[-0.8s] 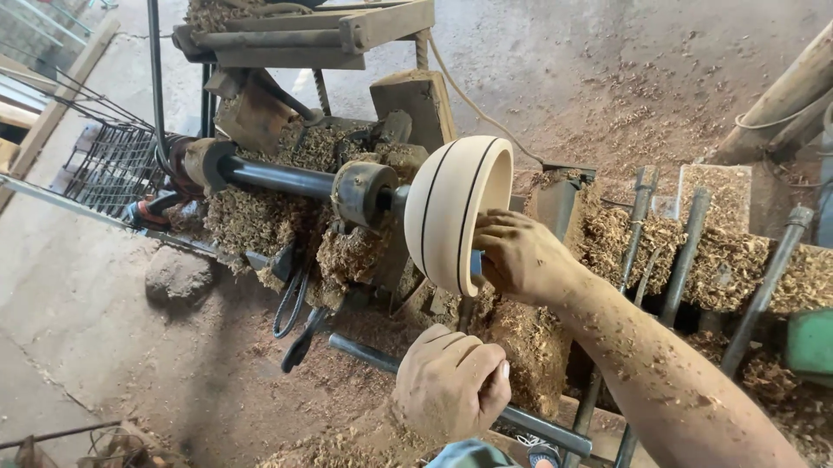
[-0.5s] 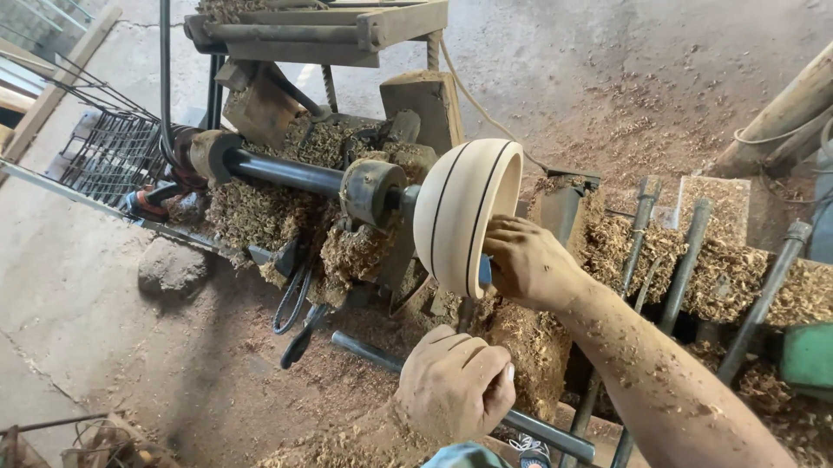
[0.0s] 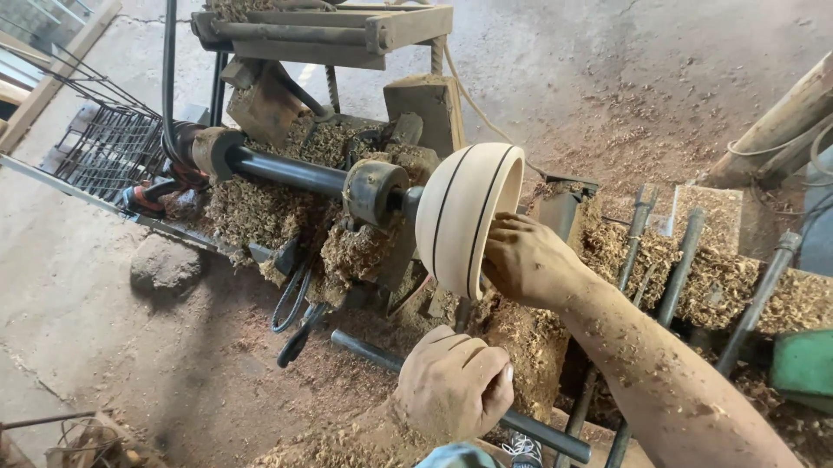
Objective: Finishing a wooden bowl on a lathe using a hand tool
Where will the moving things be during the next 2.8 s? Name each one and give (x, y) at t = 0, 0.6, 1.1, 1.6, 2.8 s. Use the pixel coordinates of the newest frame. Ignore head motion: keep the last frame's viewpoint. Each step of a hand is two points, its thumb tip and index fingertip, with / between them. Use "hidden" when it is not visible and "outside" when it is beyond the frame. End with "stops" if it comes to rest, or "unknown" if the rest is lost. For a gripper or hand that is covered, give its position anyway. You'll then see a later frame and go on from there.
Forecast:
small blue sanding pad: (485, 270) (485, 268) (484, 265) (484, 270) (561, 288)
left hand: (497, 358)/(495, 371) (503, 359)/(497, 376) (509, 363)/(499, 374) (503, 365)/(499, 380) (499, 386)/(479, 403)
right hand: (480, 259)/(486, 269) (487, 264)/(475, 254) (500, 264)/(473, 249) (490, 267)/(472, 253) (562, 302)/(553, 284)

